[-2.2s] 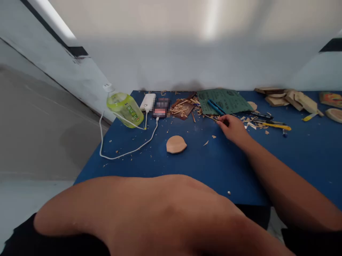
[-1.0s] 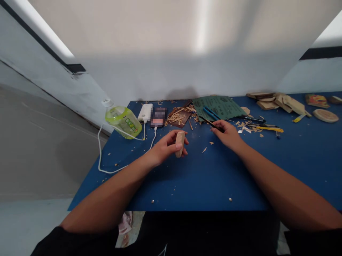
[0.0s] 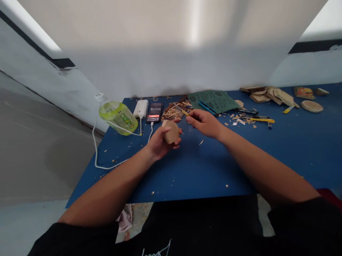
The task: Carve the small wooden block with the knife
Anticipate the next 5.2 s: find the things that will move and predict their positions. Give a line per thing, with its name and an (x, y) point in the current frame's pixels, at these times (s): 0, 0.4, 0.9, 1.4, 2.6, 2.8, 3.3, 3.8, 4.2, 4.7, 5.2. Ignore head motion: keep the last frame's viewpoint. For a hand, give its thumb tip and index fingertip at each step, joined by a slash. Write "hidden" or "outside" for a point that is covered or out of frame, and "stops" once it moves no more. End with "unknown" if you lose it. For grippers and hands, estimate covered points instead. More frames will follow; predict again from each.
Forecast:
small oval wooden block: (170, 132) (173, 136) (178, 139) (178, 130) (182, 128) (183, 128) (178, 137) (178, 137) stops
slim black and yellow carving knife: (190, 116) (197, 124) (190, 127) (193, 125) (196, 121) (197, 120) (186, 132) (187, 137) (187, 134) (188, 133) (188, 131)
left hand: (172, 129)/(180, 121) (166, 120)/(184, 131) (171, 121)/(186, 133) (186, 139)/(178, 124) (187, 143)/(178, 118) (187, 143)/(180, 120) (191, 148)/(183, 132) (188, 144)/(182, 138) (187, 141)/(181, 138) (187, 141)/(179, 135) (187, 143)/(179, 135)
right hand: (186, 119)/(189, 122) (190, 125)/(190, 132) (186, 133)/(187, 136) (187, 129)/(191, 133) (190, 124)/(193, 128) (191, 124)/(194, 128) (187, 136)/(190, 142) (187, 139)/(192, 140) (186, 135)/(192, 135) (187, 134)/(191, 135) (187, 132)/(193, 132)

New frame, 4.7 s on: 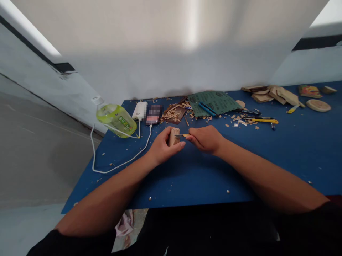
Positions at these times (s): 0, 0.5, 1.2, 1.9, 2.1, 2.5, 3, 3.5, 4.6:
slim black and yellow carving knife: (186, 135) (187, 133) (185, 136) (190, 124) (192, 123) (189, 127) (185, 136) stops
left hand: (186, 144)/(178, 138) (186, 146)/(177, 137) (186, 145)/(176, 134) (182, 139)/(170, 135) (180, 139)/(170, 132) (184, 144)/(175, 132) (183, 142)/(173, 130) (182, 143)/(172, 133) (184, 145)/(174, 136)
right hand: (185, 136)/(191, 137) (186, 134)/(193, 134) (184, 138)/(190, 138) (191, 125)/(198, 127) (193, 124)/(199, 125) (189, 130)/(193, 132) (184, 138)/(189, 140) (187, 131)/(193, 132) (185, 136)/(190, 135)

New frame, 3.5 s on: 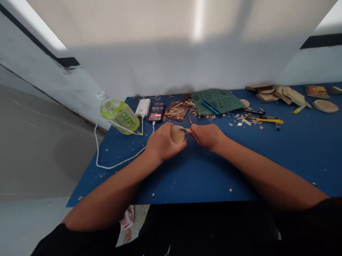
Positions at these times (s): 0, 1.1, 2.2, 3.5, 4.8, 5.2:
slim black and yellow carving knife: (189, 130) (190, 132) (197, 122) (190, 118) stops
left hand: (185, 141)/(175, 131) (187, 143)/(178, 133) (185, 142)/(183, 136) stops
right hand: (190, 129)/(196, 130) (188, 134)/(194, 133) (194, 124)/(195, 129) (193, 122)/(190, 126) (191, 128)/(186, 127) (192, 128)/(186, 126)

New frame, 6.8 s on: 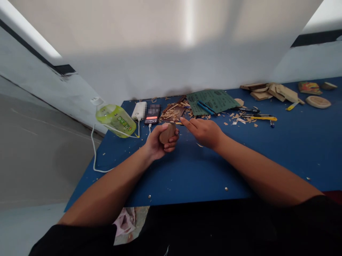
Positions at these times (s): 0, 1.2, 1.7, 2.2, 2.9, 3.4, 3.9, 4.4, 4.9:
small oval wooden block: (167, 133) (161, 137) (166, 139) (168, 139) (171, 140) (171, 142) (177, 151) (177, 148) (170, 139)
slim black and yellow carving knife: (182, 124) (191, 116) (184, 124) (185, 122) (188, 122) (188, 125) (189, 125) (187, 122) (179, 109)
left hand: (167, 126)/(178, 134) (163, 140)/(172, 135) (171, 147)/(176, 138) (174, 147)/(178, 138) (177, 147)/(179, 138) (181, 152)/(178, 139) (184, 162)/(181, 144) (185, 160)/(183, 140) (180, 147)/(176, 137)
right hand: (192, 127)/(180, 120) (196, 122)/(189, 114) (192, 128)/(182, 121) (192, 127)/(184, 119) (191, 127)/(186, 120) (192, 129)/(187, 125) (190, 129)/(187, 127) (189, 127)/(188, 126) (177, 114)/(180, 117)

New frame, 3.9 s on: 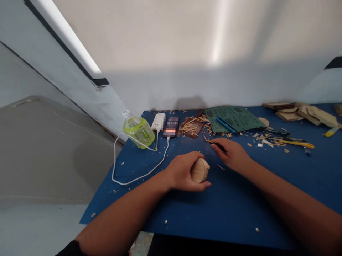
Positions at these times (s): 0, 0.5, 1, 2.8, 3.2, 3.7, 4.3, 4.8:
small oval wooden block: (200, 171) (200, 168) (194, 156) hidden (189, 152) (191, 149) (190, 153) (191, 152)
slim black and yellow carving knife: (212, 142) (210, 139) (206, 127) (199, 150) (198, 143) (201, 138) (201, 143) (200, 149)
left hand: (209, 186)/(204, 164) (209, 183)/(206, 159) (205, 168)/(199, 155) unknown
right hand: (213, 147)/(209, 143) (212, 144)/(210, 143) (205, 133)/(205, 134) (202, 147)/(201, 149) (204, 142)/(203, 143) (208, 135)/(206, 137) (203, 143)/(204, 148) (201, 149)/(202, 152)

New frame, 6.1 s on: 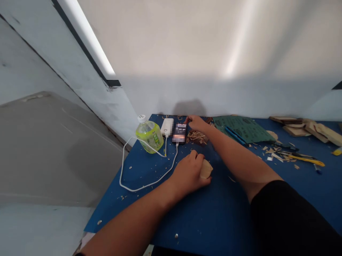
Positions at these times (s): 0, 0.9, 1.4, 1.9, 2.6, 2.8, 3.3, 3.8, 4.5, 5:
black smartphone: (180, 133) (180, 132) (181, 132) (189, 130) (198, 134) stops

